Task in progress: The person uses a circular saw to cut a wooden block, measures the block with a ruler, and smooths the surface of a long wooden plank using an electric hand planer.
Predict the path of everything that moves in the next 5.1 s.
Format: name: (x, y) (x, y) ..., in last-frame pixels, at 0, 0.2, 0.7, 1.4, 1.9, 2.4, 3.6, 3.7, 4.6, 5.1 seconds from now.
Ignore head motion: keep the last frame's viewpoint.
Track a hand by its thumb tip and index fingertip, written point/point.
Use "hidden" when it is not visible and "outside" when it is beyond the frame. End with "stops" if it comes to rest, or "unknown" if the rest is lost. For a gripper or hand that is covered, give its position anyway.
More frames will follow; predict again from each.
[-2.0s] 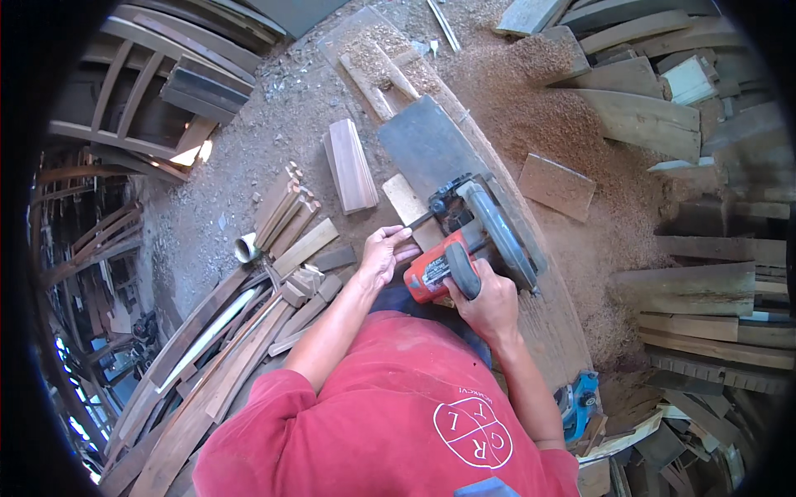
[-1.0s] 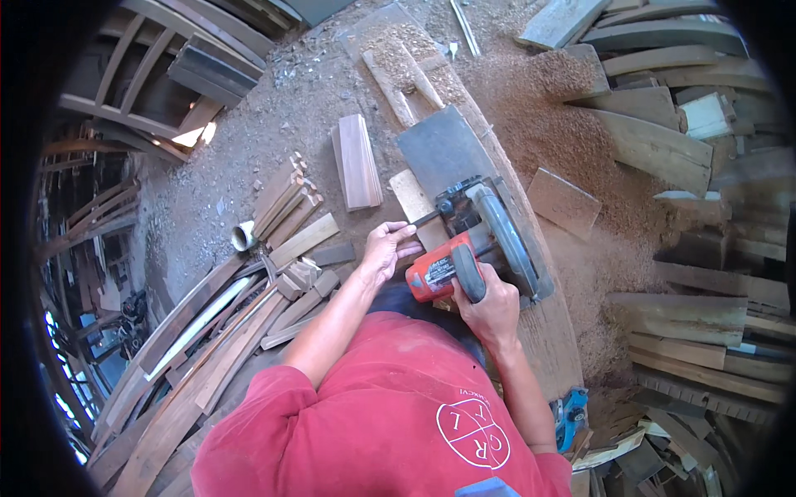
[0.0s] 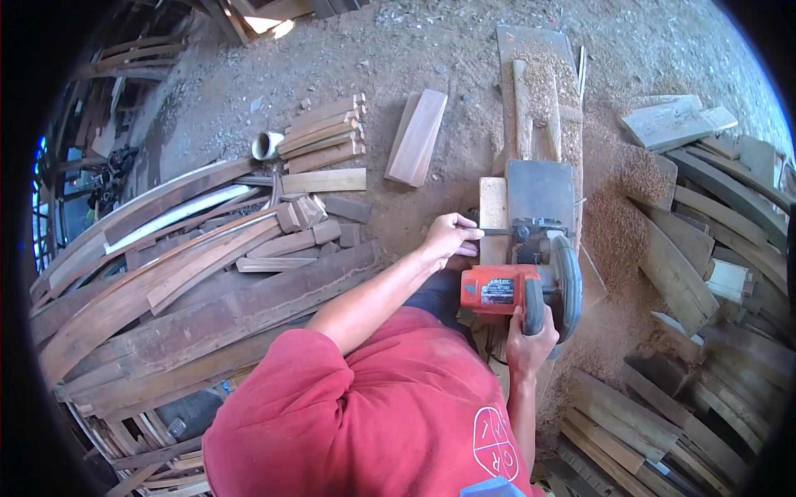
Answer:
orange circular saw with wooden guide: (522, 278) (524, 275) (527, 269) (529, 276) (529, 285) (528, 298) (523, 273) (521, 273) (514, 267) (507, 262)
left hand: (481, 232)/(474, 227) (483, 230)/(476, 225) (483, 225)/(477, 221) (482, 232)/(476, 229) (485, 234)/(475, 232) (516, 189)/(503, 187) (475, 233)/(469, 238) (471, 233)/(466, 237) (461, 222)/(457, 226) (453, 210)/(447, 214)
right hand: (520, 307)/(526, 303) (522, 306)/(528, 302) (523, 302)/(531, 296) (519, 311)/(528, 312) (515, 332)/(526, 329) (510, 336)/(524, 334) (506, 311)/(520, 308) (504, 310)/(519, 307) (495, 301)/(510, 299) (492, 300)/(503, 290)

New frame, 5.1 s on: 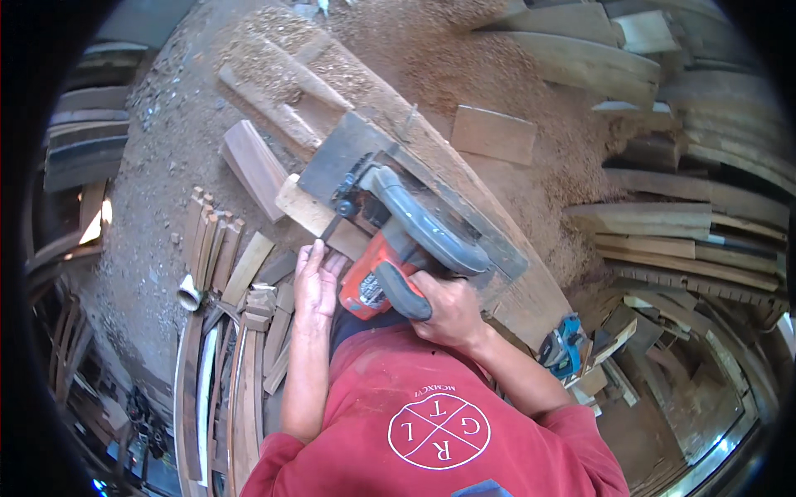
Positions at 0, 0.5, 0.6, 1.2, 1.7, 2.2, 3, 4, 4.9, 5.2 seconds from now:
orange circular saw with wooden guide: (398, 242) (383, 239) (382, 238) (374, 228) (365, 222) (355, 216) (339, 206) (315, 185) (288, 198) (540, 331)
left hand: (318, 243)/(318, 250) (304, 240)/(306, 246) (302, 238)/(304, 245) (298, 229)/(301, 237) (291, 224)/(294, 230) (281, 219)/(284, 225) (267, 210)/(269, 217) (249, 194)/(251, 202) (307, 220)/(316, 209) (409, 211)/(415, 186)
right hand: (412, 303)/(411, 289) (398, 301)/(397, 282) (396, 300)/(396, 281) (383, 288)/(387, 276) (373, 280)/(375, 266) (361, 272)/(362, 258) (338, 257)/(344, 247) (307, 238)/(307, 211) (301, 281)/(309, 236) (514, 402)/(542, 388)

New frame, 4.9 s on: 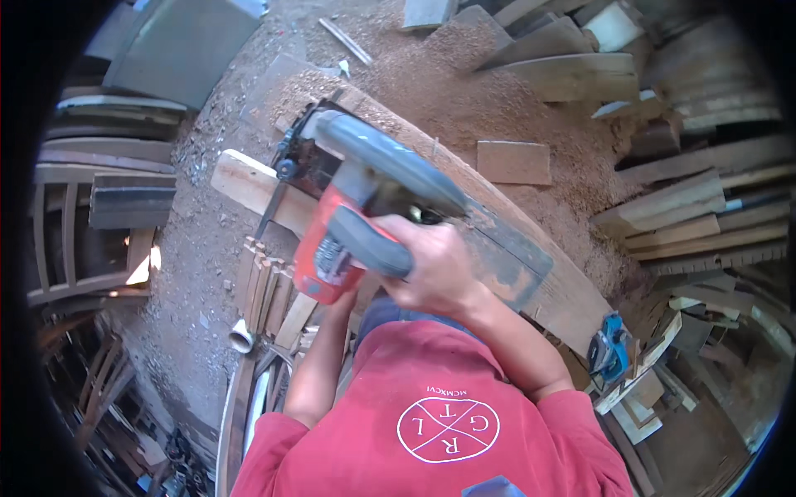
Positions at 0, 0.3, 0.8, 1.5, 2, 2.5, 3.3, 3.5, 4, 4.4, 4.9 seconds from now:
orange circular saw with wooden guide: (354, 199) (573, 304) (564, 395) (495, 381) (472, 338) (518, 361) hidden hidden hidden hidden hidden
gray-faced wooden block: (495, 258) (495, 258) (495, 258) (495, 258) (495, 258) (495, 258) (450, 225) (454, 225) (456, 225) (444, 214) (387, 129)
thin gray wooden strip: (507, 234) (507, 234) (507, 234) (507, 234) (507, 234) (507, 234) (461, 171) (476, 129) (461, 16) (461, 16) hidden
left hand: (361, 245)/(367, 237) (448, 226)/(450, 203) (463, 225)/(474, 194) (425, 243)/(435, 210) (390, 288)/(393, 249) (378, 299)/(372, 269) (424, 215)/(420, 215) (425, 220)/(419, 220) (419, 221)/(419, 220) (430, 215)/(429, 218) (355, 213)/(374, 212)
right hand: (366, 260)/(372, 223) (558, 368)/(582, 351) (565, 428)/(576, 419) (499, 391)/(500, 390) (470, 349)/(463, 346) (502, 348)/(501, 346) (499, 233)/(525, 209) (516, 205)/(533, 199) (499, 169)/(513, 165) (476, 279)/(495, 219) (417, 205)/(410, 171)

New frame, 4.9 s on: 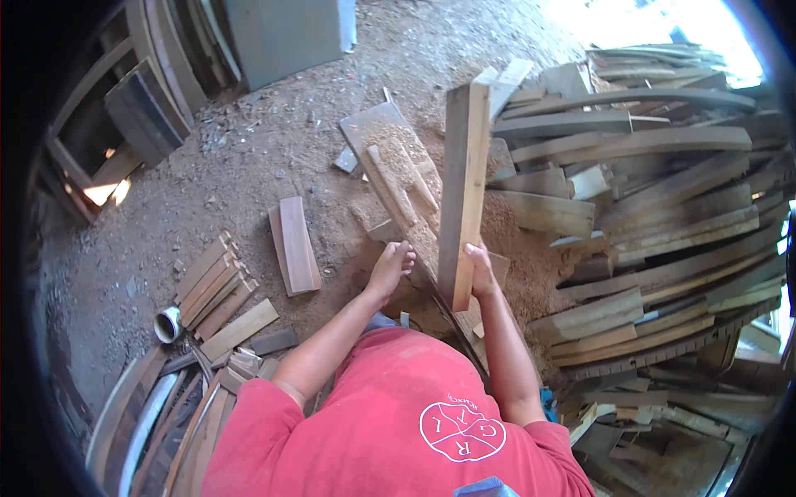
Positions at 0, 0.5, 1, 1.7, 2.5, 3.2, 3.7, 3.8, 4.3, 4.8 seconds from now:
gray-faced wooden block: (464, 196) (426, 217) (433, 214) (465, 254) (501, 352) (511, 364) (504, 348) (513, 354) (544, 376) (557, 382)
small wooden spacer block: hidden hidden (480, 321) (501, 323) (543, 388) (565, 424) (573, 400) hidden hidden hidden
left hand: (405, 243)/(411, 250) (421, 246)/(421, 246) (401, 224)/(416, 229) (405, 228)/(422, 228) (458, 333)/(454, 330) (469, 337)/(478, 335) (485, 331)/(480, 321) (504, 349)/(482, 329) (521, 364)/(519, 355) (535, 366)/(534, 356)
right hand: (463, 249)/(455, 230) (448, 224)/(433, 230) (474, 341)/(497, 318) (502, 339)/(510, 324) (559, 454)/(555, 456) (588, 427)/(594, 428) (566, 401)/(576, 396) (563, 398)/(572, 393) (553, 403)/(545, 381) (566, 398)/(550, 383)

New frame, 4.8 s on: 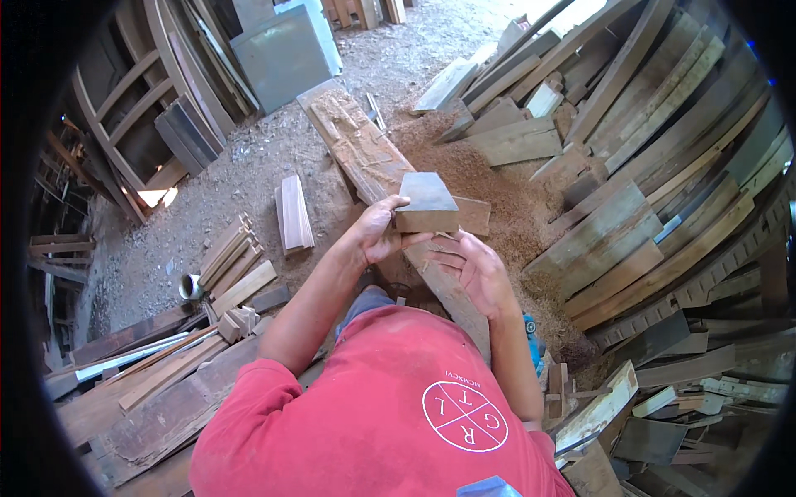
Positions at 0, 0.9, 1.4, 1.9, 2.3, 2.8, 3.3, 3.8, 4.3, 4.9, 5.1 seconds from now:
gray-faced wooden block: (427, 203) (438, 239) (395, 210) (435, 171) (386, 181) (369, 147) (377, 164) stops
blue electric hand planer: (532, 344) (532, 344) hidden hidden hidden hidden (515, 345) (515, 337) (439, 230) (404, 177) (399, 168)
left hand: (407, 198)/(423, 204) (337, 226)/(330, 220) (299, 246)/(296, 246) (293, 270)/(291, 272) (295, 277)/(293, 279) (304, 301)/(301, 299) (326, 312)/(322, 310) (382, 250)/(383, 244) (466, 207)/(447, 230) (413, 140)/(418, 164) (332, 159)/(345, 162)
right hand: (465, 241)/(445, 229) (442, 257)/(461, 248) (396, 193)/(412, 190) (426, 177)/(442, 175) (392, 188)/(404, 182) (370, 166)/(388, 156) (512, 334)/(540, 321) (518, 348)/(524, 351) (464, 246)/(478, 246) (416, 200)/(435, 198) (415, 189)/(427, 188)

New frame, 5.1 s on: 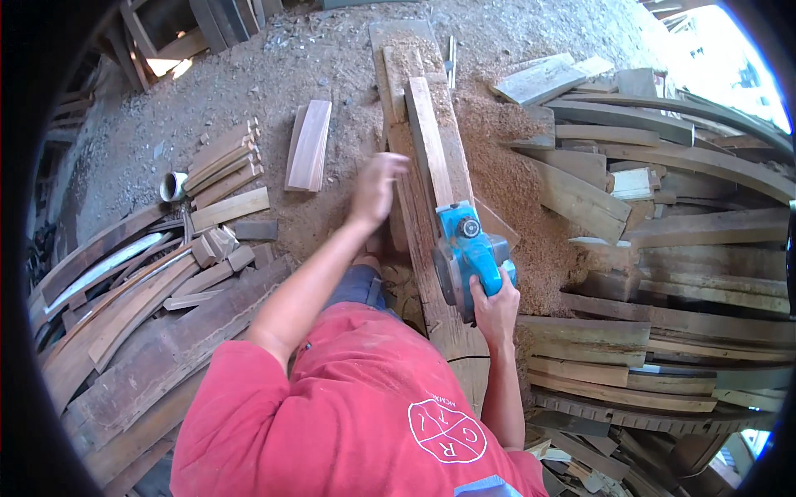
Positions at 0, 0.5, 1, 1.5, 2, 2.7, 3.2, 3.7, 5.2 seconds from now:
blue electric hand planer: (471, 258) (433, 128) (460, 251) (429, 112) (454, 223) (465, 251) (440, 126) (464, 230) (439, 139)
left hand: (387, 166)/(401, 168) (281, 247)/(290, 256) (298, 247)/(302, 252) (295, 248)/(300, 253) (291, 287)/(297, 295) (287, 283)/(294, 290) (368, 159)/(376, 156) (493, 182)/(485, 185) (315, 235)/(315, 232)
right hand: (473, 277)/(485, 277) (450, 124)/(467, 113) (471, 264)/(481, 242) (444, 102)/(448, 94) (471, 238)/(478, 220) (476, 267)/(486, 247) (456, 120)/(453, 107) (474, 246)/(486, 225) (453, 133)/(455, 119)

